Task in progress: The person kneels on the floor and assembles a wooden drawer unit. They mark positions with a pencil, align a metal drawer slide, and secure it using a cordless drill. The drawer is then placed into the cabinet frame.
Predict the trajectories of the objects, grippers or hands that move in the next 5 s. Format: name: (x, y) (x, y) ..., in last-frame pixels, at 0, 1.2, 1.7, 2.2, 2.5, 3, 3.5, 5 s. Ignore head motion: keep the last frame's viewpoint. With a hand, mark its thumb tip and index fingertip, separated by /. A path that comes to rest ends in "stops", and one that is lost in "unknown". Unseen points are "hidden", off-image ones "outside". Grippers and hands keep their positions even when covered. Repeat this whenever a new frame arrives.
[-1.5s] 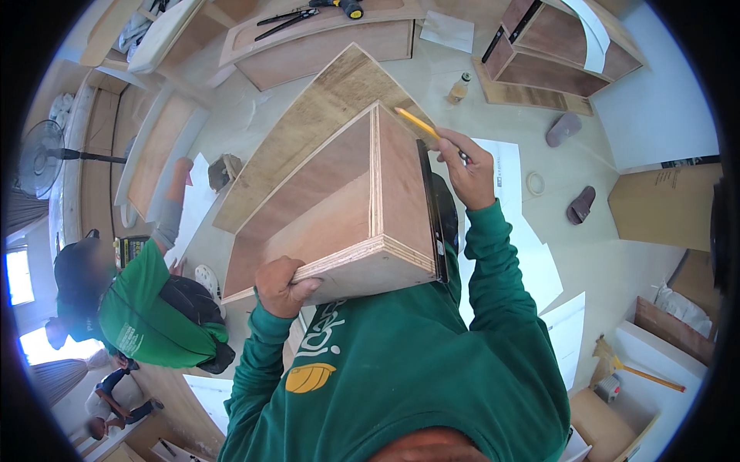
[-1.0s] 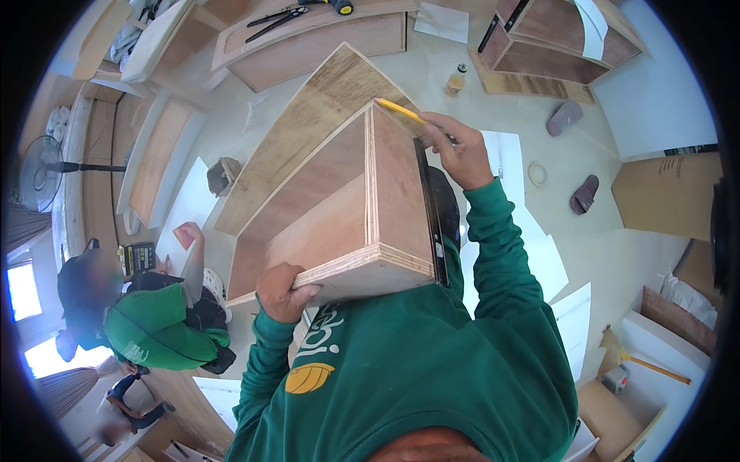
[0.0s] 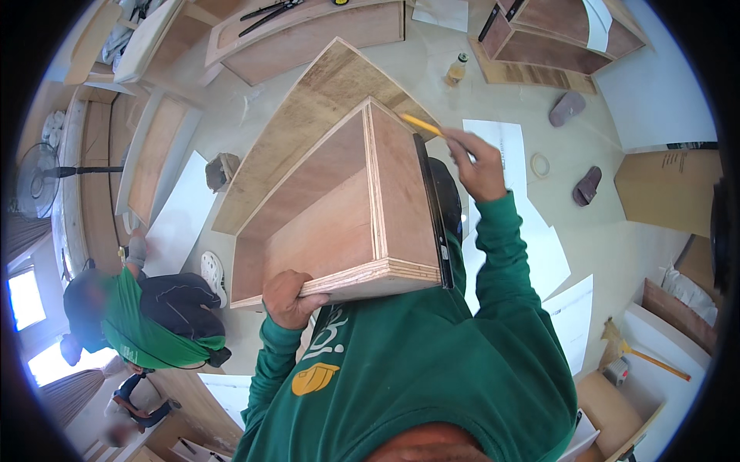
plywood drawer with black metal slide: (335, 196) (335, 195) (335, 177) (283, 89) (300, 34) (330, 28) (303, 58) (311, 60)
yellow pencil: (434, 131) (484, 162) (415, 87) outside outside outside outside (429, 153)
left hand: (333, 300)/(308, 282) (329, 293)/(305, 277) (267, 258)/(262, 250) (146, 233)/(176, 190) (189, 121)/(208, 103) (259, 107)/(270, 94) (266, 144)/(265, 125) (256, 161)/(252, 144)
right hand: (452, 145)/(448, 133) (478, 185)/(472, 175) (417, 101)/(406, 99) outside outside outside outside (391, 191)/(422, 155)

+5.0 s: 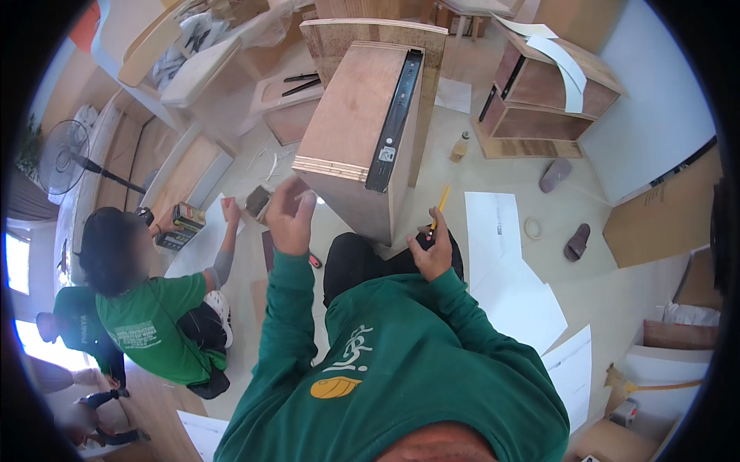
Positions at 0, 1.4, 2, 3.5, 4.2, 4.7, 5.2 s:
plywood drawer with black metal slide: (364, 121) (364, 121) (364, 121) (392, 128) (397, 132) (375, 140) (398, 153)
yellow pencil: (441, 208) (439, 229) (442, 240) (526, 82) (497, 51) (435, 198) (449, 147)
left hand: (311, 191)/(307, 178) (280, 150)/(345, 114) (359, 397)/(414, 362) (378, 92)/(374, 75) (401, 97)/(399, 79) (413, 99)/(404, 76) (411, 87)/(398, 74)
right hand: (408, 240)/(435, 210) (446, 234)/(441, 226) (445, 237)/(439, 235) (505, 58)/(500, 50) (477, 40)/(470, 35) (433, 181)/(431, 175) (439, 135)/(453, 117)

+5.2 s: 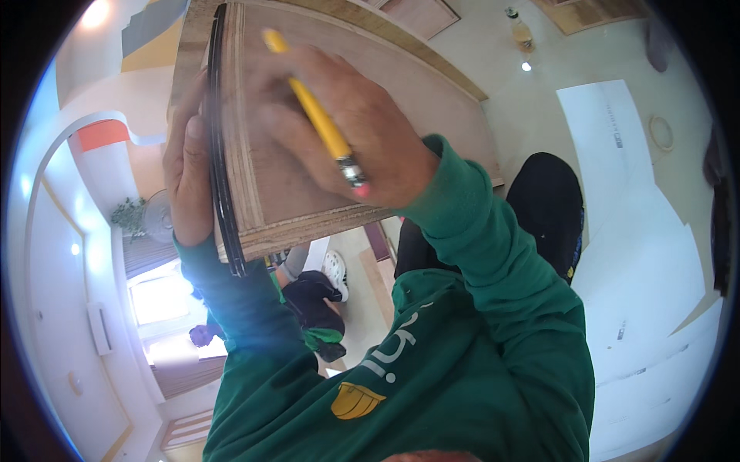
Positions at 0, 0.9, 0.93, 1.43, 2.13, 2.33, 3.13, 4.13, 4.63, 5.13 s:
plywood drawer with black metal slide: (318, 139) (305, 158) (309, 153) (306, 153) (304, 154) (315, 154) (353, 110) (442, 50) stops
yellow pencil: (318, 115) (451, 116) (456, 113) (560, 138) (485, 151) (490, 157) hidden hidden hidden hidden
right hand: (280, 119)/(270, 78) (432, 99)/(432, 91) (436, 97)/(436, 89) (553, 126)/(557, 123) (478, 146)/(491, 150) (481, 147)/(492, 153) (608, 236)/(623, 232) (616, 266)/(623, 259) (579, 216)/(590, 202) (557, 219)/(572, 193)

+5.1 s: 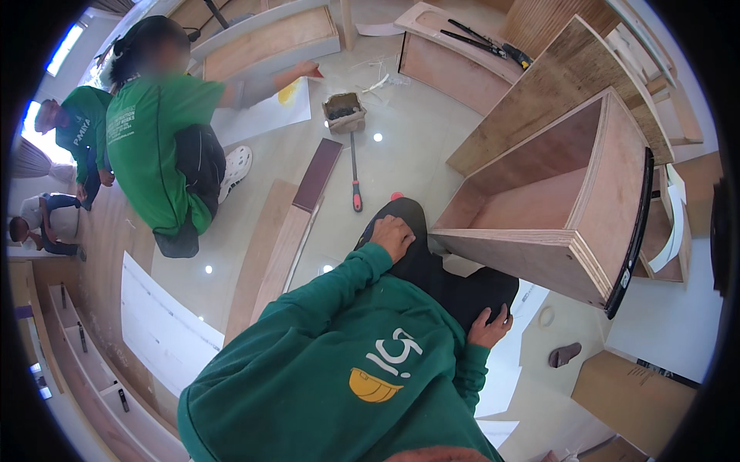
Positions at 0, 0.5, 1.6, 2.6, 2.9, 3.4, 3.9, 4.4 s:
plywood drawer with black metal slide: (549, 191) (549, 191) (559, 187) (559, 186) (566, 194) (552, 135) (553, 111) (579, 135)
gray and yellow cordless drill: (516, 55) (516, 55) (516, 55) (516, 55) (516, 55) (516, 55) (516, 55) (547, 65)
left hand: (412, 239)/(410, 235) (409, 236)/(405, 233) (409, 235)/(403, 232) (407, 231)/(400, 231) (405, 227)/(400, 227) (465, 89)/(462, 87) (520, 64)/(525, 61) (523, 56)/(525, 46)
right hand: (488, 310)/(506, 305) (481, 300)/(509, 293) (494, 242)/(538, 244) (470, 262)/(516, 263) (505, 289)/(516, 283) (588, 171)/(629, 152) (580, 190)/(618, 171) (576, 179)/(607, 152)

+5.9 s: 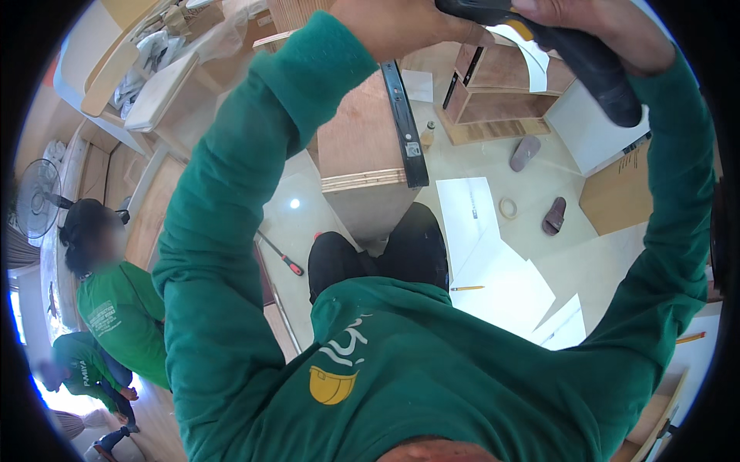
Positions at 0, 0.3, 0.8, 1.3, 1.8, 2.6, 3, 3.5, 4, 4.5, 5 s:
gray and yellow cordless drill: (549, 35) outside outside outside outside outside (369, 1) (363, 9) (371, 15) (374, 11) outside
left hand: (486, 23)/outside (393, 30)/(400, 19) (375, 54)/(381, 42) (375, 59)/(382, 47) (378, 61)/(385, 52) (380, 56)/(386, 49) (380, 58)/(383, 52) (377, 57)/(383, 35) (381, 59)/(388, 33) stops
right hand: outside outside outside outside outside outside outside outside outside outside (437, 16)/(437, 4)

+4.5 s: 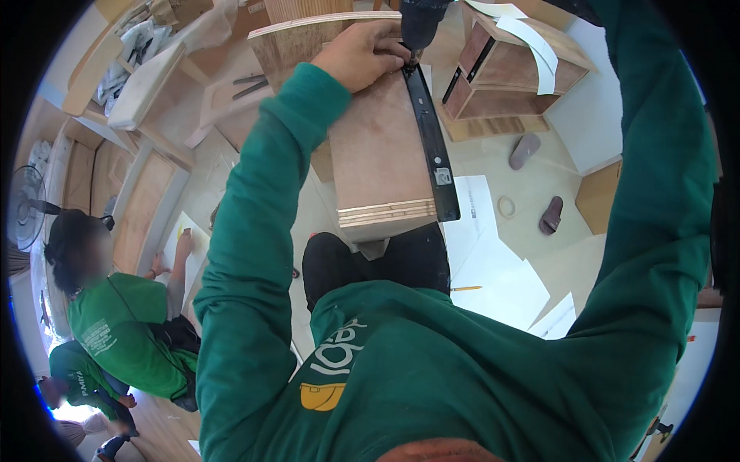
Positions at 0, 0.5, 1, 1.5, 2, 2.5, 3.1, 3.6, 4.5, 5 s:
gray and yellow cordless drill: (428, 14) (438, 0) (534, 33) (578, 78) (570, 78) (544, 51) (521, 41) (481, 30) (497, 23) (562, 102)
left hand: (397, 62)/(408, 32) (398, 61)/(405, 35) (399, 50)/(410, 40) (404, 58)/(400, 50) (357, 82)/(369, 72) (390, 101)/(399, 90) (400, 107)/(406, 98) (400, 102)/(408, 94) (414, 109)/(413, 101) (415, 108)/(412, 98)
right hand: outside (485, 24)/(476, 7) (540, 49)/(519, 17) (592, 110)/(555, 43) (592, 119)/(561, 66) (544, 75)/(515, 26) (528, 60)/(493, 14) (531, 51)/(493, 13) (542, 70)/(506, 27) (554, 127)/(545, 78)

